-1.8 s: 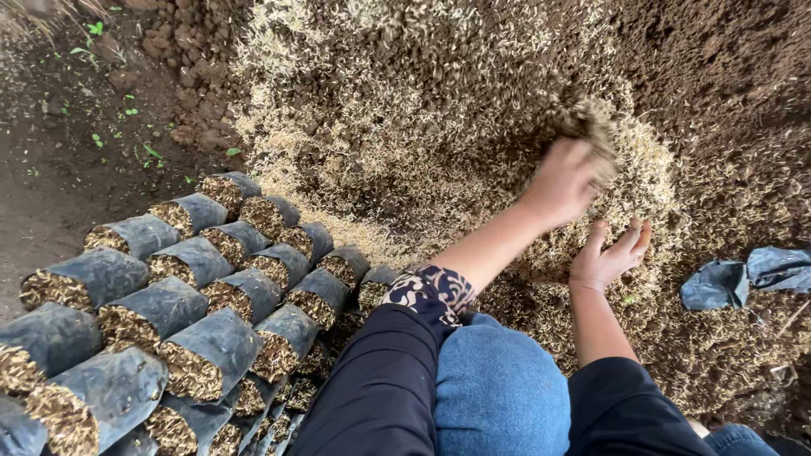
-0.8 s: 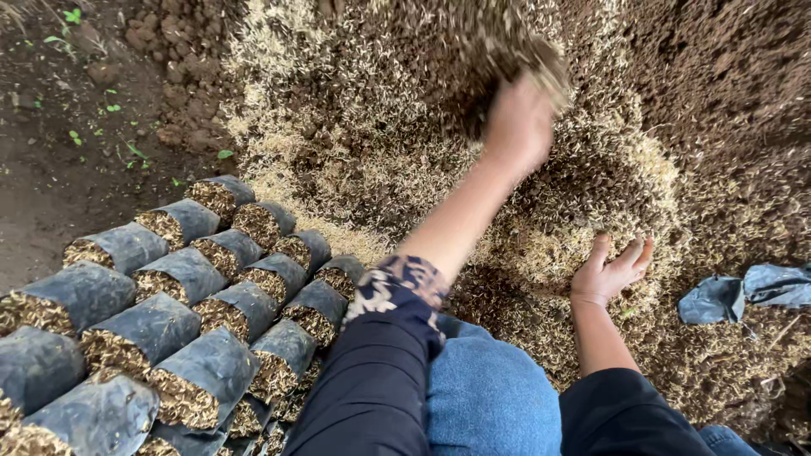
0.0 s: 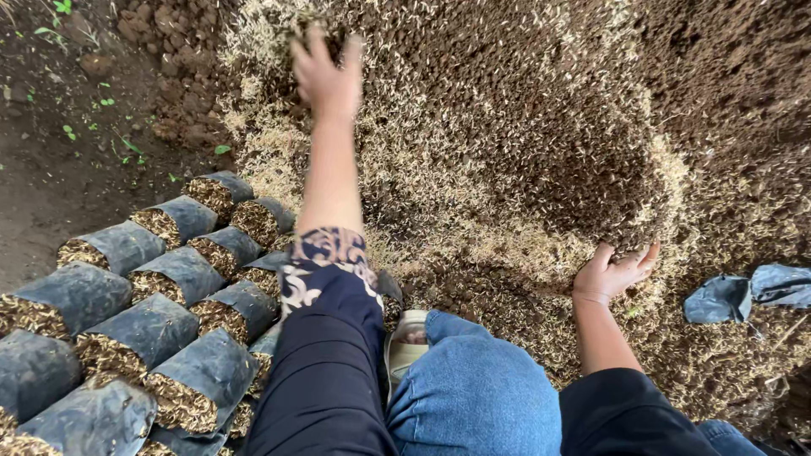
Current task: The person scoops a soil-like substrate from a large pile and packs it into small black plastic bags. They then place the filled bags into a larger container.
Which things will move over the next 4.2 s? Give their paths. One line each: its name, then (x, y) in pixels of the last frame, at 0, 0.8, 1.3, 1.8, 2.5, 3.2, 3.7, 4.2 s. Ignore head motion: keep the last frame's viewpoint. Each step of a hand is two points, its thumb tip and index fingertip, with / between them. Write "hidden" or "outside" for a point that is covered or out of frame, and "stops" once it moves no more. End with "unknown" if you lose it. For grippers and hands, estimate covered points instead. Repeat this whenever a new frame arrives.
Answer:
soil and rice husk mixture: (596, 203) (602, 216) (602, 184) (636, 180) (616, 214) (600, 214) (609, 234) (582, 206)
left hand: (355, 40)/(307, 30) (623, 186)/(607, 142) (612, 202)/(589, 170) (631, 191)/(663, 158) (477, 257)/(439, 232) (555, 230)/(534, 203) (570, 186)/(561, 156) (513, 200)/(472, 185)
right hand: (607, 244)/(652, 245) (644, 237)/(669, 226) (636, 209)/(633, 211) (657, 190)/(649, 167) (651, 249)/(676, 236) (612, 229)/(638, 221) (666, 222)/(684, 198) (607, 225)/(633, 213)

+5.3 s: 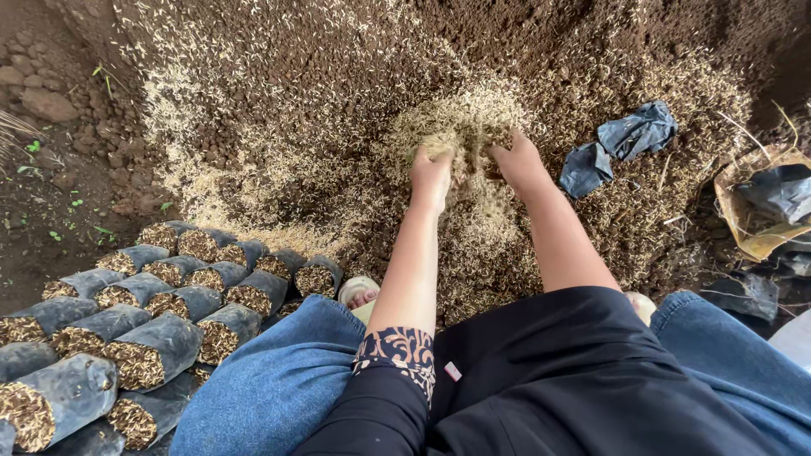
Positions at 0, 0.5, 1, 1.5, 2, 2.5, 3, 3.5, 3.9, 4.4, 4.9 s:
soil and rice husk mixture: (466, 137) (468, 147) (472, 161) (464, 143) (473, 152) (477, 149) (484, 136) (486, 143) (465, 131) (463, 153) (462, 152)
left hand: (454, 150)/(423, 144) (468, 157)/(440, 138) (461, 180)/(428, 167) (458, 141)/(438, 147) (481, 152)/(464, 149) (468, 129)/(482, 147) (483, 129)/(486, 143) (480, 138)/(482, 145) (457, 153)/(436, 146) (424, 146)/(388, 141) (422, 151)/(390, 142)
right hand: (490, 153)/(508, 129) (491, 167)/(492, 150) (496, 177)/(501, 163) (480, 138)/(478, 133) (485, 143)/(471, 136) (483, 131)/(477, 131) (495, 131)/(492, 122) (498, 138)/(487, 135) (670, 191)/(702, 188) (600, 12)/outside (521, 57)/(530, 57)

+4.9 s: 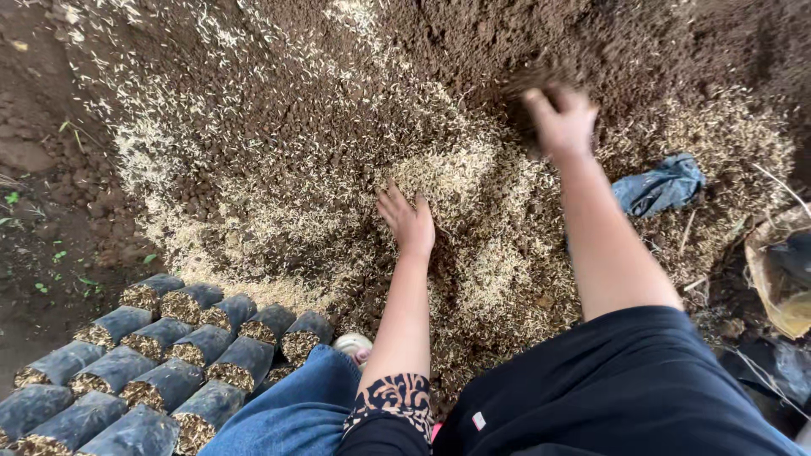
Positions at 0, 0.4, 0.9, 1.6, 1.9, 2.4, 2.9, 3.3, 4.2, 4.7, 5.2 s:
soil and rice husk mixture: (463, 190) (435, 200) (432, 184) (455, 187) (455, 161) (452, 172) (468, 165) (461, 163) (452, 186) (452, 171) (452, 171)
left hand: (420, 190)/(385, 178) (419, 198)/(401, 193) (424, 211)/(405, 197) (416, 179)/(389, 191) (443, 180)/(422, 185) (404, 184)/(371, 183) (430, 180)/(421, 159) (436, 176)/(434, 158) (433, 166)/(459, 159) (415, 173)/(410, 153) (427, 210)/(420, 212)
right hand: (528, 92)/(539, 88) (513, 76)/(521, 69) (434, 104)/(448, 112) (507, 177)/(527, 175) (478, 180)/(507, 176) (514, 159)/(532, 150) (496, 168)/(513, 137) (483, 188)/(494, 160) (460, 180)/(462, 176) (505, 174)/(498, 167) (507, 188)/(509, 183)

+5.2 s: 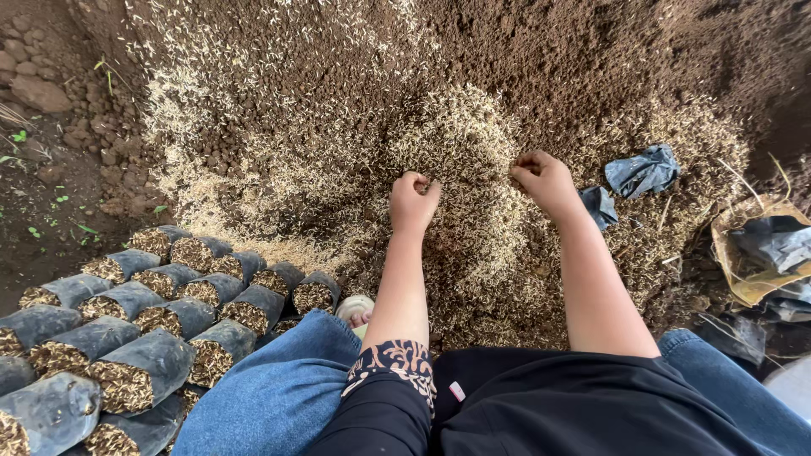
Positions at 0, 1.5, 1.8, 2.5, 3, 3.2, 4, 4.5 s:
soil and rice husk mixture: (466, 149) (466, 149) (466, 149) (436, 152) (429, 165) (421, 156) (463, 190) (475, 171)
left hand: (435, 190)/(427, 192) (423, 180)/(376, 170) (423, 189)/(374, 176) (412, 219)/(394, 199) (418, 212)/(394, 190) (421, 216)/(409, 206) (410, 205)/(393, 194) (463, 174)/(457, 175)

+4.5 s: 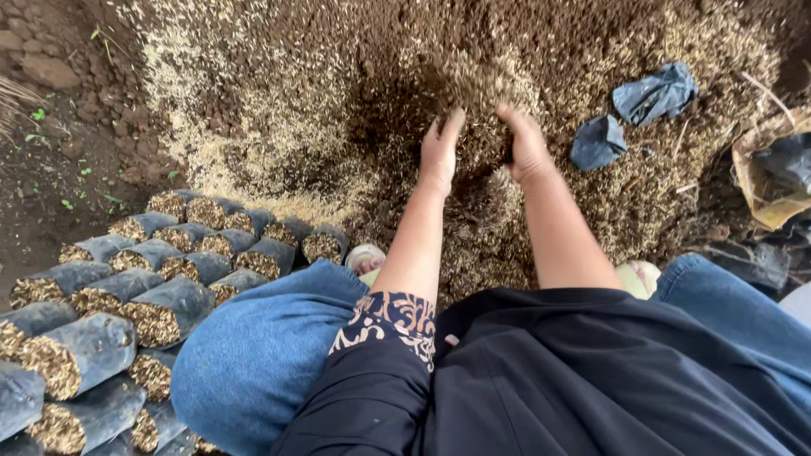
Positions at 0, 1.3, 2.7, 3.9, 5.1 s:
soil and rice husk mixture: (474, 108) (464, 121) (463, 91) (455, 76) (463, 96)
left hand: (462, 113)/(458, 117) (409, 116)/(370, 117) (452, 113)/(419, 113) (445, 81)/(425, 77) (470, 137)/(462, 121)
right hand: (496, 105)/(514, 108) (524, 92)/(546, 84) (463, 107)/(503, 93) (449, 79)/(466, 74) (487, 126)/(519, 100)

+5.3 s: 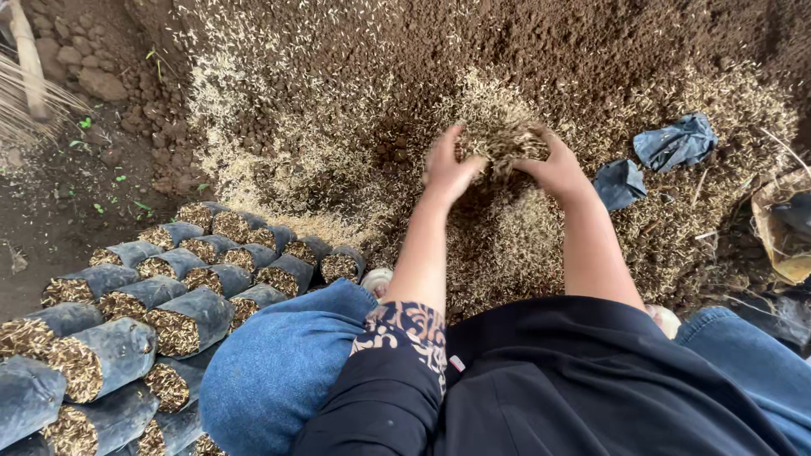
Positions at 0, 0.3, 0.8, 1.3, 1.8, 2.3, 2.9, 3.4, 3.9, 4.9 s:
soil and rice husk mixture: (497, 139) (483, 142) (468, 149) (505, 156) (496, 150) (482, 145) (487, 145) (484, 149) (481, 145) (507, 136)
left hand: (479, 167)/(453, 133) (421, 150)/(397, 132) (447, 136)/(453, 142) (503, 150)/(513, 153) (476, 143)/(475, 127) (414, 175)/(377, 170) (463, 155)/(438, 140) (365, 178)/(332, 190) (358, 167)/(321, 176) (499, 154)/(479, 131)
right hand: (516, 168)/(537, 133) (509, 166)/(520, 151) (484, 154)/(480, 140) (525, 108)/(519, 125) (512, 143)/(514, 144) (515, 146)/(508, 144) (520, 150)/(519, 137) (508, 156)/(516, 136) (505, 156)/(513, 137) (524, 162)/(542, 136)

